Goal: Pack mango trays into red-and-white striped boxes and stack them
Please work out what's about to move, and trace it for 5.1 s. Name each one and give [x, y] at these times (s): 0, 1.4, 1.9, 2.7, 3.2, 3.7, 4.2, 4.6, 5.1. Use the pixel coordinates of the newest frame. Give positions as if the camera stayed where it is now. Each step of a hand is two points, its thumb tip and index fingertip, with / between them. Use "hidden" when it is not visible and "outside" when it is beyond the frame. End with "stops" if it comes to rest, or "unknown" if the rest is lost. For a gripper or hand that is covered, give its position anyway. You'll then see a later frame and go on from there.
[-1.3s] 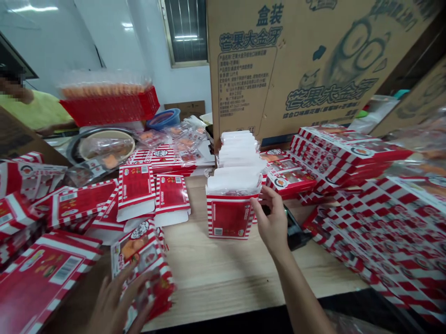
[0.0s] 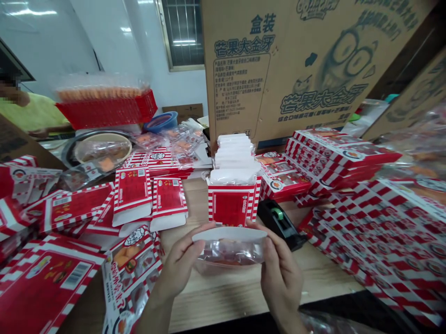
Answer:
red-and-white striped mango box: [230, 250] [212, 252] [220, 257] [229, 264] [221, 263] [241, 252] [240, 245] stops
left hand: [201, 238]/[208, 223] [209, 257]/[226, 249] [201, 275]/[222, 258] [213, 269]/[226, 261] [217, 267]/[224, 264] [231, 254]/[238, 251] [226, 248]/[237, 245] [227, 248]/[237, 245] [224, 251]/[228, 248]
right hand: [263, 238]/[255, 229] [236, 250]/[228, 247] [236, 271]/[226, 258] unknown

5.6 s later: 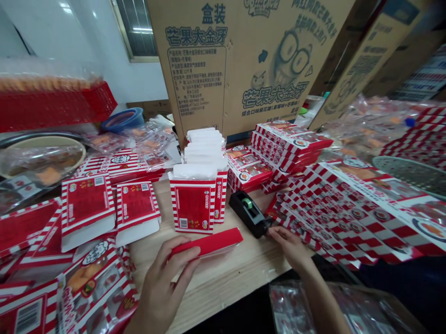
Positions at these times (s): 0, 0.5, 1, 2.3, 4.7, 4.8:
red-and-white striped mango box: [208, 245] [212, 253] [215, 248] [215, 243] [95, 290] [95, 290]
red-and-white striped mango box: [193, 203] [193, 203] [193, 203] [193, 203] [212, 210] [213, 213]
bunch of flat striped boxes: hidden hidden hidden hidden outside [17, 184]
left hand: [193, 259]/[198, 252] [200, 268]/[203, 261] [204, 267]/[215, 244] [207, 264]/[214, 251] outside outside
right hand: [268, 227]/[268, 232] [256, 255]/[267, 224] [247, 270]/[264, 229] [224, 245]/[237, 246] [213, 231]/[219, 223] [218, 234]/[223, 224]

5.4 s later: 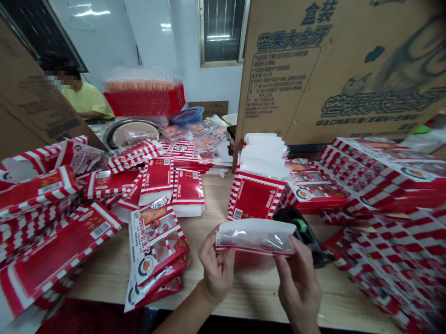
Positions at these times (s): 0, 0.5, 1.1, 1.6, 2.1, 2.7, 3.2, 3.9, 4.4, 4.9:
red-and-white striped mango box: [254, 239] [253, 249] [253, 246] [246, 245] [239, 245] [231, 244] [257, 251] [263, 245] [264, 254] [272, 255]
left hand: [225, 249]/[215, 234] [231, 242]/[247, 236] [228, 244]/[234, 238] [230, 248]/[235, 248] [231, 256]/[237, 240] [230, 260]/[239, 242] [243, 264]/[251, 261] [240, 248]/[247, 251] [238, 256]/[246, 257] [247, 268]/[253, 263]
right hand: [276, 255]/[282, 237] [285, 255]/[280, 243] [269, 252]/[267, 247] [261, 261]/[257, 252] [248, 251]/[242, 247] [238, 254]/[233, 261] [274, 279]/[267, 266] [277, 272]/[275, 262] [323, 243]/[324, 257] [323, 260]/[328, 274]

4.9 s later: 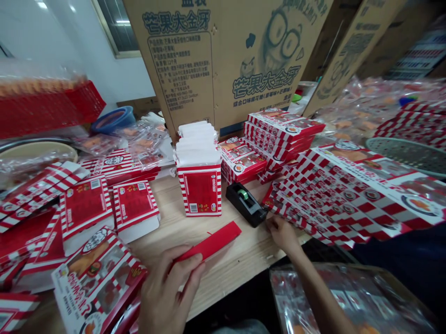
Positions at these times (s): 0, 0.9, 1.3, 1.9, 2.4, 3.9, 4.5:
red-and-white striped mango box: [208, 245] [151, 262] [120, 270] [81, 281] stops
red-and-white striped mango box: [201, 189] [201, 189] [200, 190] [211, 240] [201, 246] [200, 258] [200, 246]
left hand: [196, 265]/[200, 258] [151, 285]/[159, 257] unknown
right hand: [263, 215]/[268, 224] [219, 229]/[223, 236] [213, 178]/[218, 170] [233, 239]/[241, 217] [229, 231]/[217, 217] [246, 204]/[241, 207] [264, 216]/[262, 221]

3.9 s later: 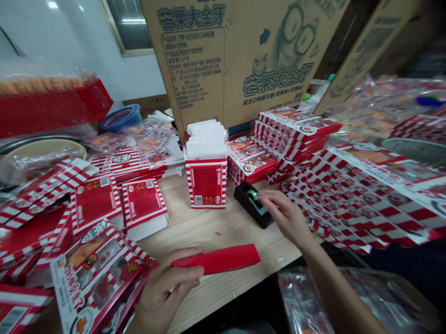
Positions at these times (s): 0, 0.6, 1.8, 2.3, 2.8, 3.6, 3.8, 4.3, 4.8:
red-and-white striped mango box: [216, 261] [215, 248] hidden [89, 283] stops
red-and-white striped mango box: [207, 182] [207, 182] [208, 185] [211, 218] [214, 247] [204, 275] [203, 275] [208, 282] [215, 266]
left hand: [195, 275]/[203, 273] [198, 269]/[204, 262] unknown
right hand: [260, 206]/[254, 208] [276, 218]/[273, 223] [223, 185]/[228, 176] [232, 223]/[230, 210] [244, 255]/[243, 239] [235, 273]/[240, 274] [232, 272]/[229, 270] [244, 299]/[232, 294] [268, 205]/[271, 214]

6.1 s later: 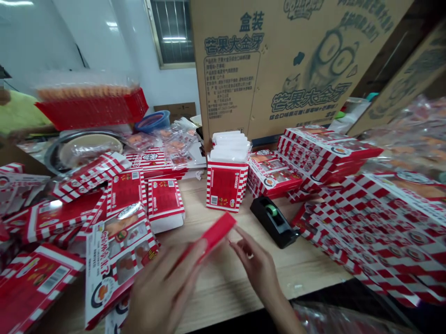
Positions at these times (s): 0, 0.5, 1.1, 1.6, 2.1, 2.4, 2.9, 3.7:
red-and-white striped mango box: [206, 241] [114, 241] [114, 248] stops
red-and-white striped mango box: [225, 186] [226, 185] [231, 252] [226, 253] [227, 255] [227, 253] [224, 253] [236, 258]
left hand: [184, 273]/[195, 244] [119, 291]/[119, 268] [190, 251]/[195, 235] [207, 250]/[217, 247] [211, 272]/[223, 269] [206, 262]/[215, 257] [202, 267]/[212, 264] [211, 262]/[218, 262]
right hand: [236, 238]/[237, 222] [232, 192]/[240, 184] [257, 263]/[262, 243] [256, 255]/[250, 243] [237, 257]/[236, 249] [240, 265]/[236, 259] [249, 274]/[237, 258] [289, 224]/[290, 230]

